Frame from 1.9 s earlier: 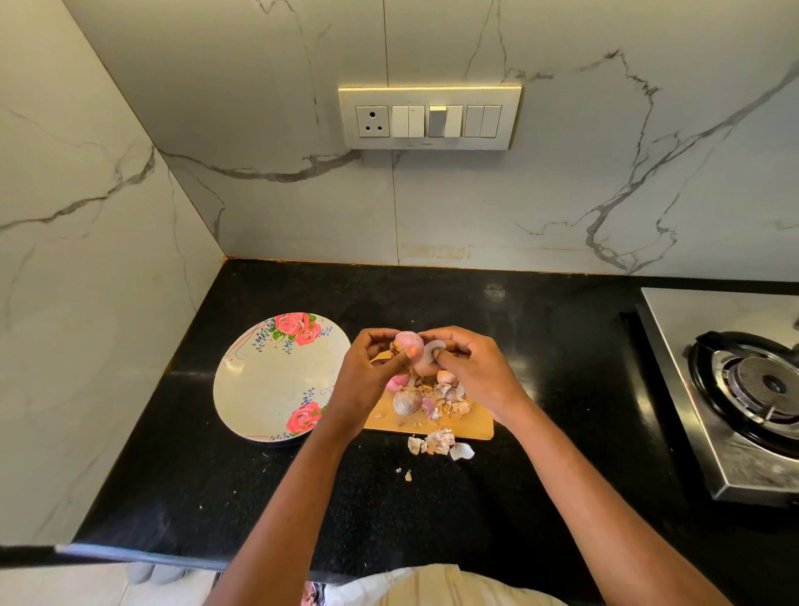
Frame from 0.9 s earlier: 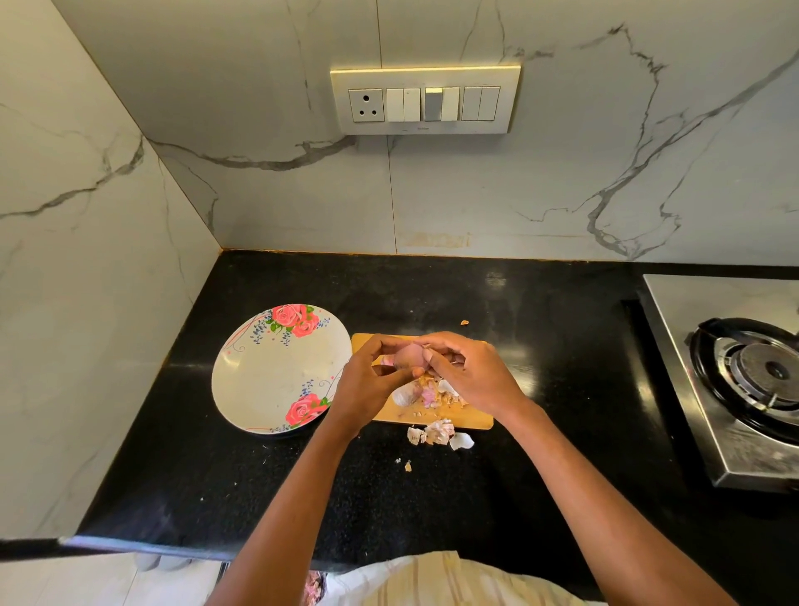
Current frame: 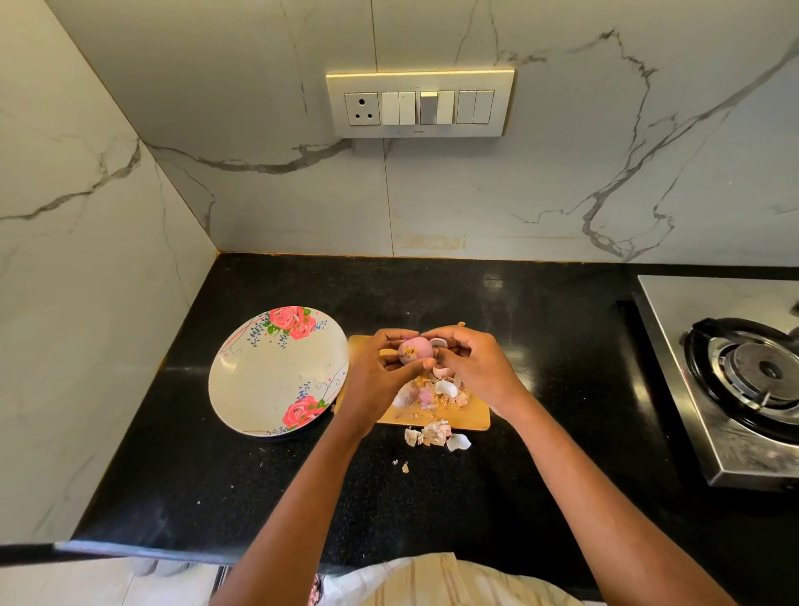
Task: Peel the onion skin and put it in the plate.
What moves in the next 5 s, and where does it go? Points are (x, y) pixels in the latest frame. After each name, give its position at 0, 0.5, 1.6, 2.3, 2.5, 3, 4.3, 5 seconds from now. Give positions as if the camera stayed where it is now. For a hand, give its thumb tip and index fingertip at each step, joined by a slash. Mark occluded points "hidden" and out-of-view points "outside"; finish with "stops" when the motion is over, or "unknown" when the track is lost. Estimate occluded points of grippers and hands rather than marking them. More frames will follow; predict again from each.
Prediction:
left hand: (430, 359)/(413, 332) (423, 367)/(411, 333) (423, 365)/(412, 333) (421, 373)/(414, 339) (424, 372)/(417, 338) (416, 365)/(396, 329) (412, 366)/(399, 332) (404, 351)/(399, 328)
right hand: (431, 351)/(422, 337) (434, 356)/(426, 353) (431, 353)/(428, 349) (428, 356)/(425, 351) (428, 352)/(430, 347) (429, 351)/(425, 350) (423, 345)/(416, 335) (420, 349)/(416, 333)

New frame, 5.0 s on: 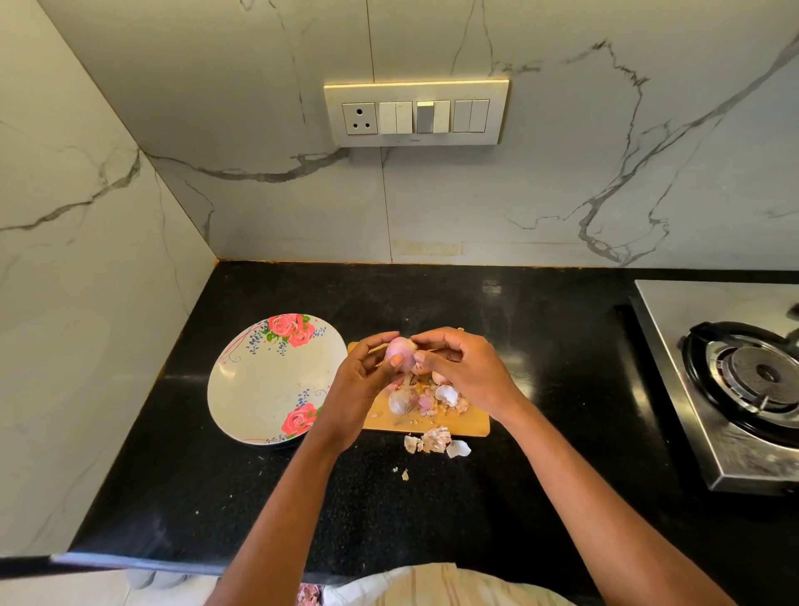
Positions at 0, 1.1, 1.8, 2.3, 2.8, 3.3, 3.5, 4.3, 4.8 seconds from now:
left hand: (402, 357)/(398, 335) (399, 344)/(393, 332) (410, 349)/(398, 339) (384, 338)/(401, 343) (408, 343)/(401, 330) (384, 336)/(398, 336) (393, 337)/(399, 332) (388, 334)/(398, 326) (400, 338)/(396, 323)
right hand: (418, 355)/(414, 339) (414, 356)/(411, 331) (429, 347)/(425, 335) (413, 354)/(405, 332) (426, 345)/(423, 336) (437, 343)/(424, 328) (420, 343)/(415, 325) (440, 346)/(426, 329) (418, 342)/(416, 329)

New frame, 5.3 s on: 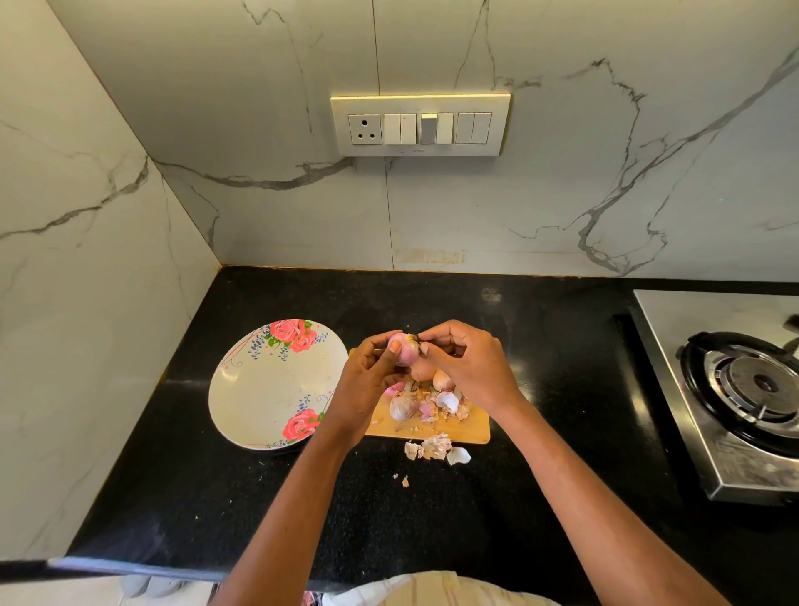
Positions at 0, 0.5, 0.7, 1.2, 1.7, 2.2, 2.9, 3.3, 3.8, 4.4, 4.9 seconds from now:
left hand: (400, 343)/(404, 333) (410, 353)/(407, 335) (409, 348)/(409, 330) (414, 358)/(395, 327) (417, 368)/(403, 331) (414, 360)/(395, 329) (392, 347)/(401, 338) (411, 360)/(406, 339) (407, 347)/(406, 335) (410, 349)/(407, 338) (412, 354)/(393, 326)
right hand: (424, 344)/(421, 337) (424, 352)/(424, 346) (433, 343)/(430, 337) (434, 350)/(425, 342) (427, 342)/(424, 342) (438, 359)/(427, 340) (420, 349)/(419, 326) (424, 347)/(423, 334) (425, 342)/(422, 325) (432, 341)/(428, 331) (437, 353)/(426, 345)

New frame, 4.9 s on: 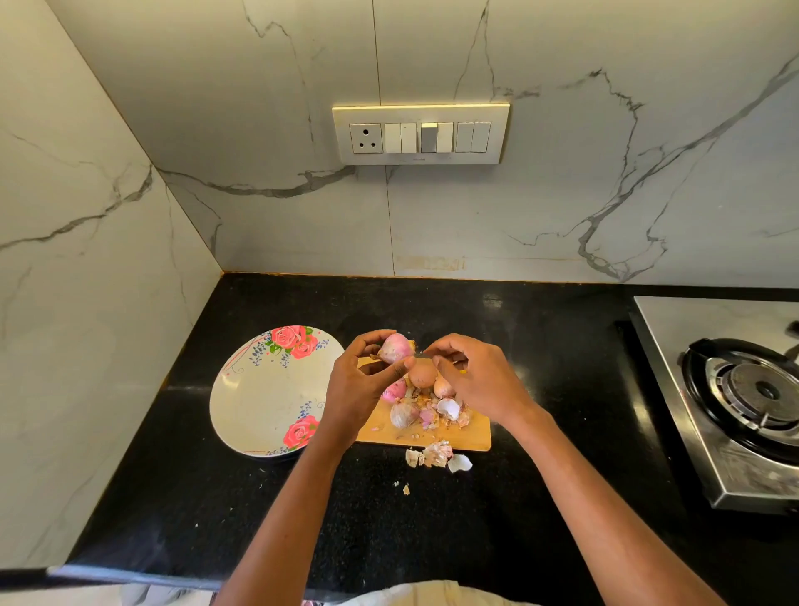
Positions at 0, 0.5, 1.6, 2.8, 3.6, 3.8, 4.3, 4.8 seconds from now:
pink onion: (396, 350) (400, 354) (409, 351) (408, 357) (409, 357) (413, 356) (409, 346) (407, 358)
left hand: (411, 360)/(393, 332) (416, 368)/(399, 334) (419, 365)/(403, 336) (421, 374)/(406, 334) (420, 362)/(407, 337) (420, 354)/(410, 333) (416, 354)/(405, 328) (409, 351)/(406, 338)
right hand: (436, 360)/(426, 352) (417, 353)/(411, 338) (447, 342)/(431, 334) (425, 343)/(417, 329) (430, 346)/(429, 343) (435, 345)/(432, 344) (453, 338)/(442, 345) (427, 351)/(423, 344)

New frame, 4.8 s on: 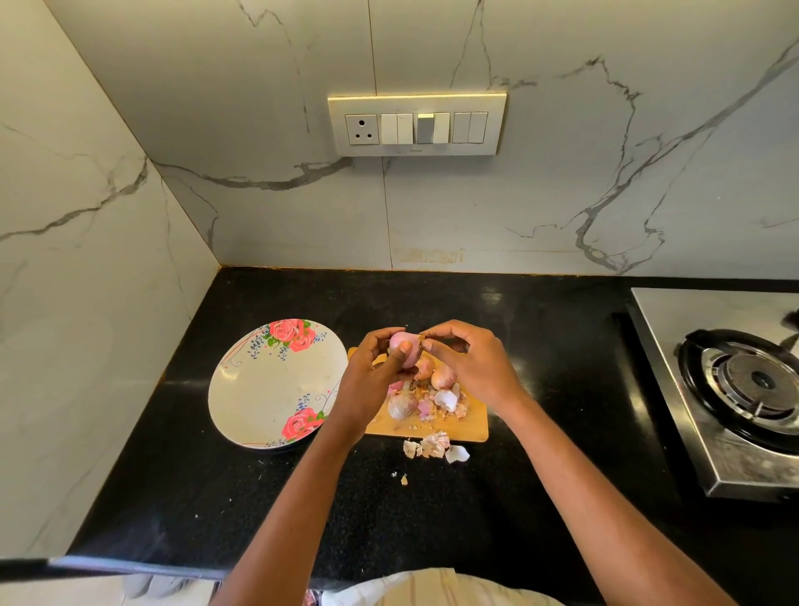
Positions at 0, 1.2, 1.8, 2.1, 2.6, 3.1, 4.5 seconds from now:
pink onion: (404, 349) (403, 346) (414, 347) (397, 349) (398, 354) (409, 348) (319, 361)
left hand: (407, 341)/(404, 329) (402, 339)/(399, 326) (419, 357)/(414, 331) (403, 352)/(396, 331) (404, 352)/(397, 335) (418, 355)/(405, 330) (312, 356)/(310, 350)
right hand: (424, 342)/(421, 335) (426, 340)/(423, 336) (458, 333)/(451, 324) (442, 344)/(437, 353) (423, 346)/(419, 341) (440, 333)/(427, 340) (321, 381)/(328, 348)

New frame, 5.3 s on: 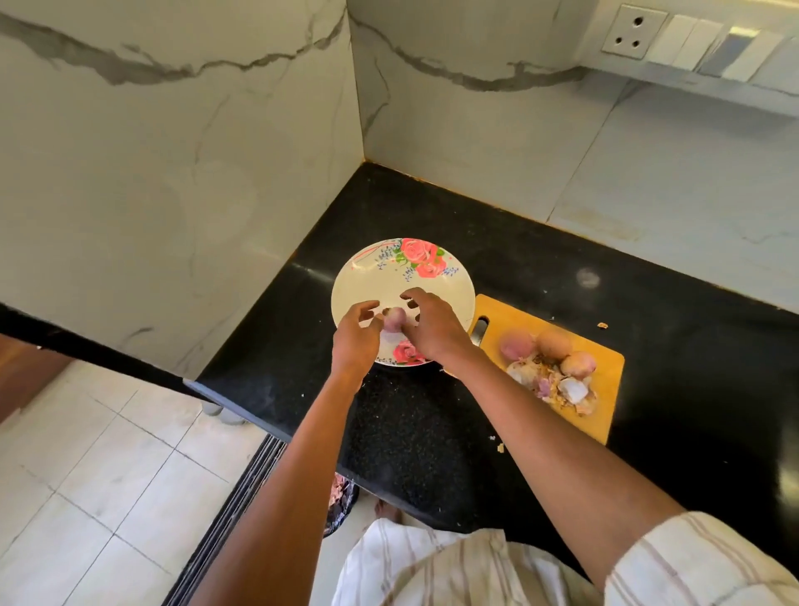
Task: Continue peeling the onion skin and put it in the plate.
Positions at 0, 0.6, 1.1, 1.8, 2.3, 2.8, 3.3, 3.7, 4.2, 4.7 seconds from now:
orange-brown onion: (554, 344) (554, 344) (564, 339) (614, 292) (598, 294) (599, 295) (588, 301) (577, 300) stops
left hand: (379, 314)/(377, 301) (523, 330)/(528, 320) (531, 315)/(535, 307) (614, 282)/(613, 265) (592, 288)/(596, 270) (610, 308)/(608, 271) (595, 307)/(589, 284) (601, 309)/(575, 280) (588, 307)/(577, 282) (590, 301)/(576, 284)
right hand: (397, 319)/(403, 294) (572, 353)/(572, 332) (563, 341)/(570, 322) (664, 285)/(622, 290) (613, 302)/(620, 288) (634, 292)/(623, 302) (637, 304)/(633, 299) (601, 309)/(607, 295) (619, 324)/(617, 314) (608, 304)/(604, 282)

